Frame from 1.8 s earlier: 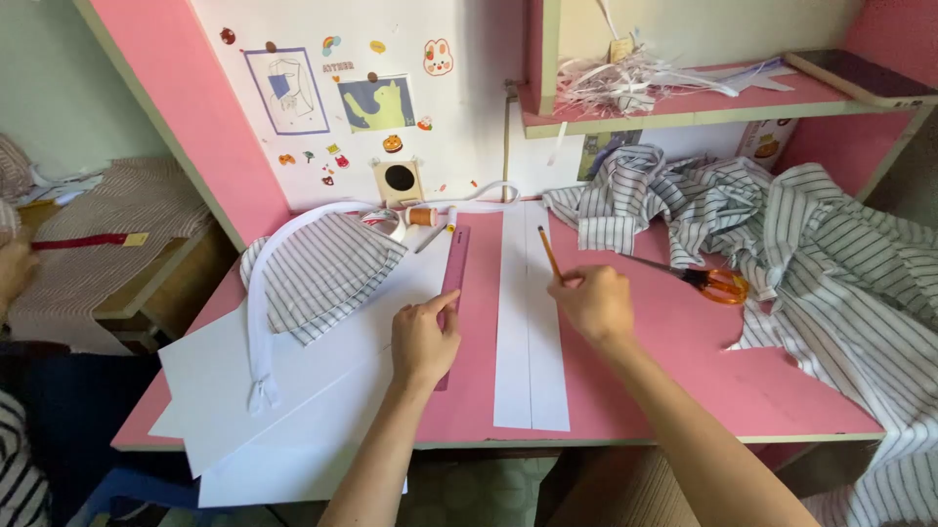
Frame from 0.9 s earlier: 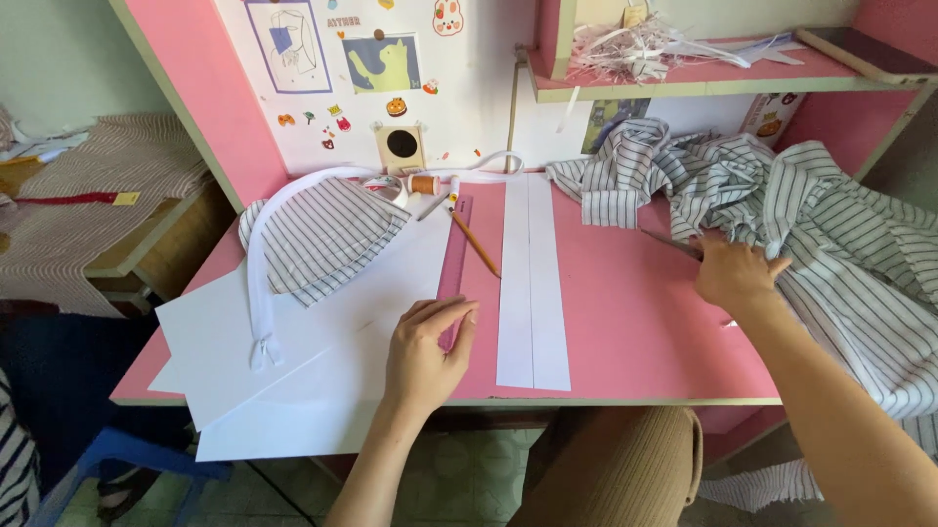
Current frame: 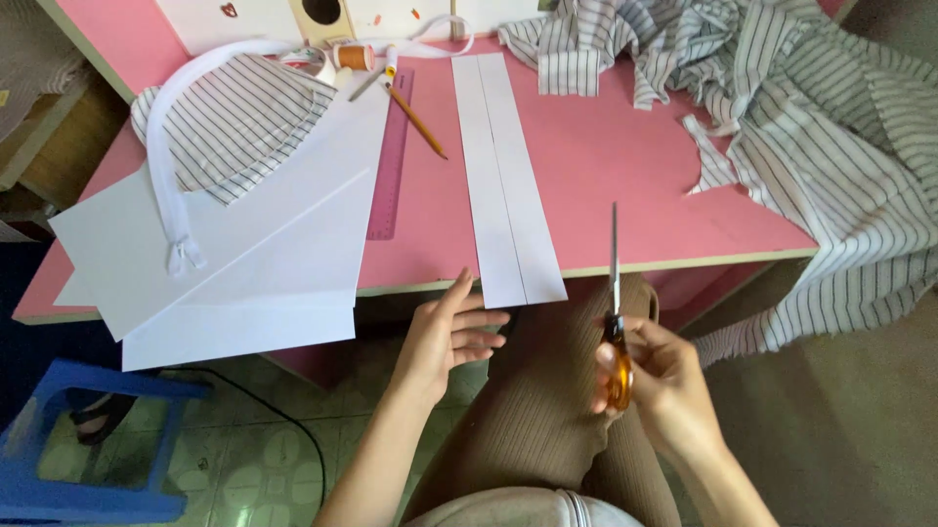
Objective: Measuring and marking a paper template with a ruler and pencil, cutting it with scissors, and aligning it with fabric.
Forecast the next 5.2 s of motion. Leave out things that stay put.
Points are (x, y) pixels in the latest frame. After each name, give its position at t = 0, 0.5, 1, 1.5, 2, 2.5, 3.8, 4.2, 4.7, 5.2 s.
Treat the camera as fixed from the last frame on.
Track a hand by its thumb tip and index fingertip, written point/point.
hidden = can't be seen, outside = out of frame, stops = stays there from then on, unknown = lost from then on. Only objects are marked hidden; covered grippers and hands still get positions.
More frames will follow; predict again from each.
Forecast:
orange-handled scissors: (616, 331) (559, 390) (553, 370) (554, 373) (551, 379) (552, 386) (568, 418) (591, 407) (583, 395) (582, 396)
white paper strip with pencil line: (501, 176) (506, 189) (500, 189) (499, 192) (500, 196) (499, 199) (504, 225) (530, 227) stops
left hand: (469, 270)/(487, 287) (524, 311)/(529, 310) (524, 310)/(524, 312) (525, 314)/(525, 315) (524, 318)/(525, 317) (524, 322)/(527, 322) (516, 280)/(502, 318) (537, 283)/(513, 325) (532, 282)/(511, 323) (536, 285)/(524, 321)
right hand: (600, 352)/(593, 330) (548, 412)/(532, 384) (540, 391)/(524, 362) (540, 396)/(526, 367) (538, 404)/(529, 373) (536, 409)/(527, 380) (549, 448)/(546, 410) (576, 434)/(559, 400) (562, 422)/(546, 387) (559, 420)/(548, 388)

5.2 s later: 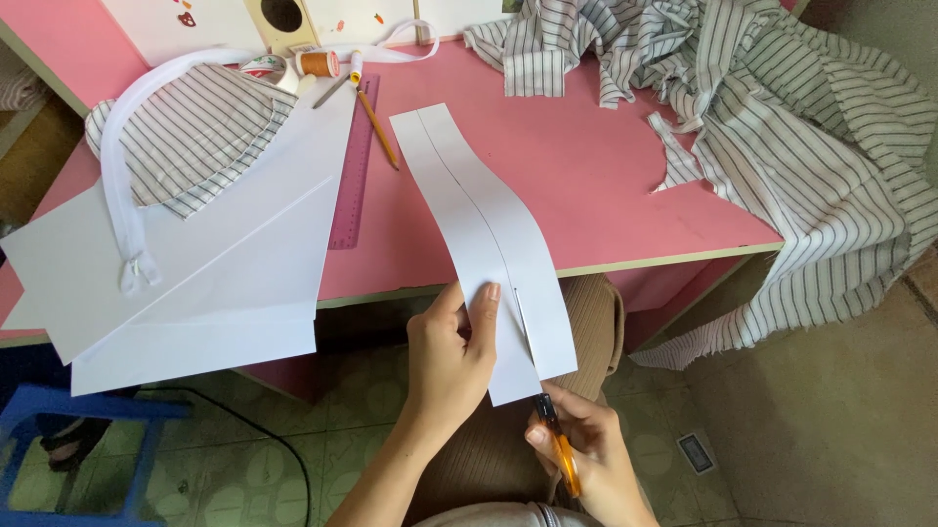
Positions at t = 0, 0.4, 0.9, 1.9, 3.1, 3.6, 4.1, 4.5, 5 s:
orange-handled scissors: (544, 404) (542, 406) (541, 405) (547, 439) (538, 409) (533, 405) (531, 401) (533, 395) (533, 391)
white paper strip with pencil line: (494, 237) (494, 238) (491, 238) (485, 265) (484, 278) (481, 277) (475, 272) (485, 278) (497, 288)
left hand: (493, 291)/(483, 329) (493, 293)/(480, 331) (492, 292)/(481, 332) (462, 268)/(452, 312) (462, 281)/(445, 324) (459, 276)/(442, 322) (456, 278)/(442, 319) (466, 286)/(448, 332) (473, 294)/(465, 328)
right hand: (526, 429)/(516, 395) (523, 432)/(522, 386) (520, 428)/(519, 388) (533, 468)/(597, 375) (515, 441)/(508, 392) (511, 433)/(505, 383) (513, 432)/(506, 382) (504, 426)/(500, 376) (505, 413)/(496, 375)

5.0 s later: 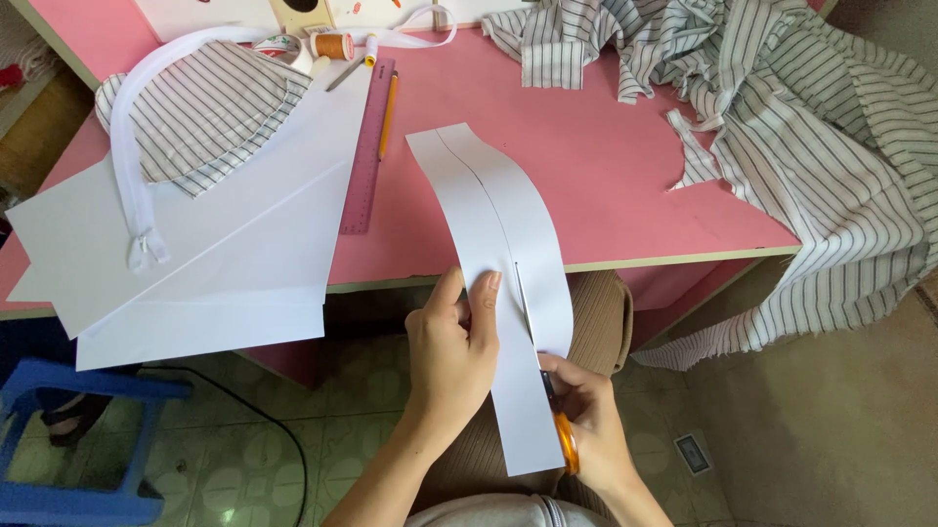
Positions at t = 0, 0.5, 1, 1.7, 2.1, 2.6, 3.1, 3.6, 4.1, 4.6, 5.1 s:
orange-handled scissors: (545, 381) (542, 379) (543, 380) (548, 389) (553, 389) (547, 378) (545, 373) (544, 370) (543, 369) (540, 369) (538, 361)
white paper strip with pencil line: (516, 275) (513, 274) (511, 272) (507, 278) (515, 263) (511, 264) (507, 255) (506, 255) (508, 258) (507, 256) (511, 267)
left hand: (491, 280)/(481, 314) (489, 279)/(477, 317) (487, 277)/(478, 313) (459, 241)/(435, 290) (481, 236)/(458, 275) (480, 244)/(452, 284) (478, 240)/(446, 281) (478, 236)/(445, 279) (477, 236)/(445, 279) (475, 237)/(449, 278) (480, 246)/(444, 289)
right hand: (516, 402)/(508, 364) (516, 402)/(511, 354) (513, 404)/(514, 351) (523, 412)/(524, 362) (523, 413)/(518, 373) (520, 395)/(511, 363) (516, 398)/(509, 356) (515, 397)/(513, 351) (518, 399)/(513, 351) (517, 399)/(508, 350) (507, 386)/(502, 341)

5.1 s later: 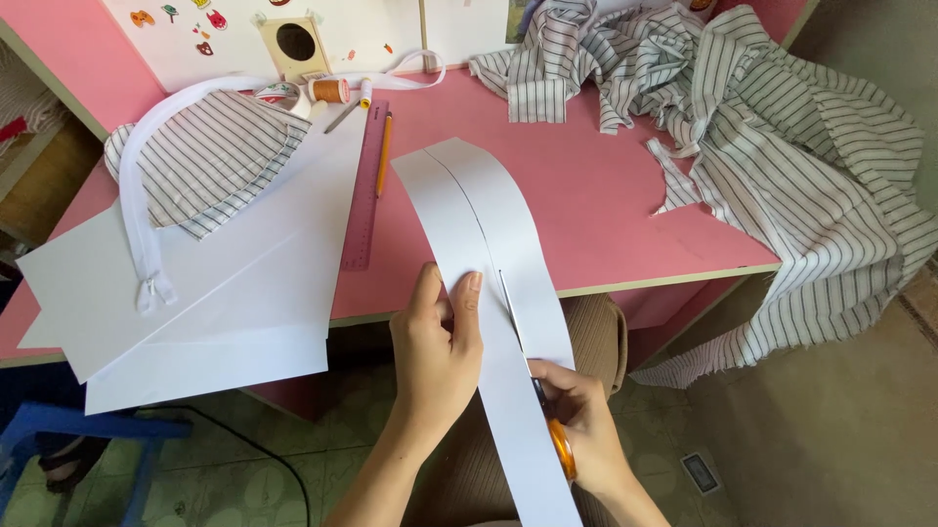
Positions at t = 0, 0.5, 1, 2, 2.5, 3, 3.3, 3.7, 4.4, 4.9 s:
orange-handled scissors: (536, 386) (530, 378) (531, 377) (529, 392) (522, 395) (522, 386) (520, 384) (521, 386) (521, 377) (519, 373)
white paper strip with pencil line: (506, 299) (498, 295) (500, 306) (489, 320) (462, 285) (472, 285) (474, 285) (476, 288) (478, 293) (484, 305)
left hand: (476, 280)/(443, 322) (470, 280)/(440, 321) (470, 281)/(443, 321) (430, 247)/(441, 266) (437, 263)/(430, 277) (453, 267)/(432, 301) (451, 267)/(427, 306) (453, 267)/(430, 305) (452, 260)/(428, 297) (459, 277)/(445, 309)
right hand: (508, 413)/(501, 369) (504, 408)/(499, 360) (507, 405)/(494, 361) (514, 426)/(496, 370) (494, 427)/(489, 373) (494, 415)/(486, 358) (496, 418)/(487, 357) (503, 418)/(489, 360) (505, 412)/(495, 356) (489, 403)/(480, 350)

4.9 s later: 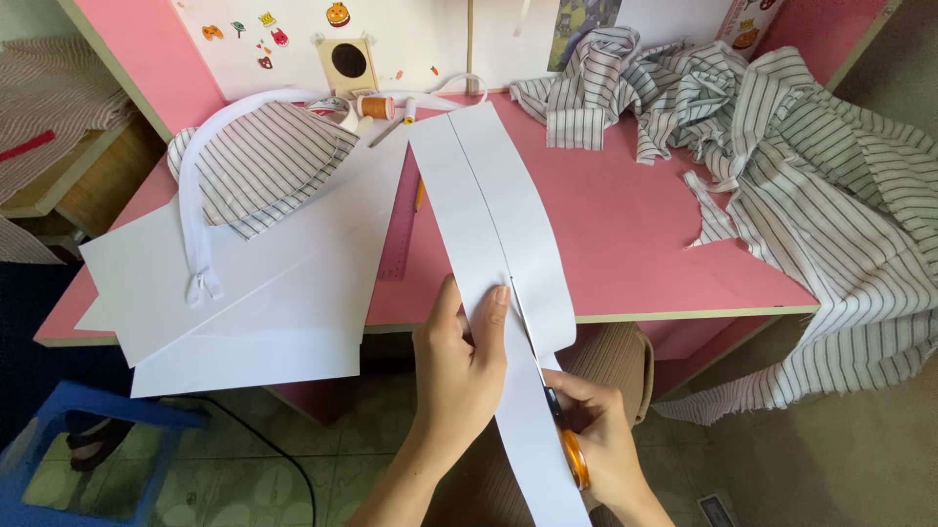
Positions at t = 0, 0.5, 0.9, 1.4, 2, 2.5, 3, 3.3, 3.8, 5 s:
orange-handled scissors: (550, 395) (547, 393) (546, 392) (545, 393) (544, 399) (537, 391) (533, 390) (534, 384) (530, 387) (545, 365)
white paper strip with pencil line: (523, 325) (523, 323) (523, 322) (521, 325) (512, 319) (509, 320) (504, 322) (505, 320) (496, 326) (519, 322)
left hand: (501, 297)/(484, 326) (501, 295)/(485, 327) (502, 295)/(480, 330) (500, 295)/(493, 320) (472, 254)/(469, 259) (479, 267)/(452, 303) (471, 266)/(453, 297) (470, 258)/(456, 283) (461, 261)/(458, 275) (492, 272)/(484, 299)
right hand: (519, 422)/(512, 369) (514, 420)/(508, 364) (514, 417)/(506, 365) (520, 420)/(512, 364) (511, 426)/(507, 372) (509, 422)/(499, 364) (515, 423)/(494, 363) (509, 412)/(500, 354) (519, 420)/(498, 363) (524, 391)/(510, 330)

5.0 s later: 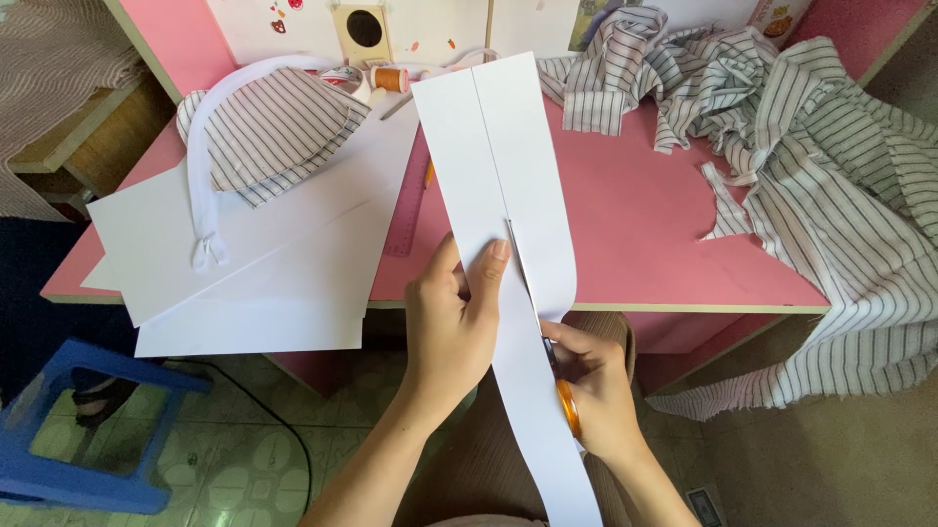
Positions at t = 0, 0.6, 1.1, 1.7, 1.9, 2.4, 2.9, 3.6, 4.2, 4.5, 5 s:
orange-handled scissors: (548, 350) (546, 348) (545, 350) (550, 359) (553, 352) (556, 343) (554, 342) (550, 341) (544, 351) (664, 341) (611, 304)
white paper strip with pencil line: (525, 305) (522, 303) (521, 309) (523, 318) (532, 325) (536, 323) (537, 318) (534, 316) (522, 323) (504, 306) (524, 299)
left hand: (501, 252)/(491, 280) (496, 248)/(485, 287) (496, 250)/(491, 282) (479, 207)/(465, 259) (495, 223)/(481, 271) (504, 225)/(488, 271) (501, 224)/(486, 267) (497, 222)/(478, 272) (500, 214)/(498, 215) (462, 190)/(459, 172) (547, 249)/(530, 231)
right hand: (525, 375)/(514, 313) (536, 379)/(509, 319) (535, 381)/(513, 320) (522, 372)/(513, 356) (526, 363)/(516, 338) (535, 366)/(516, 330) (530, 361)/(515, 320) (543, 365)/(516, 318) (522, 367)/(506, 335) (632, 356)/(629, 344) (569, 317)/(580, 298)

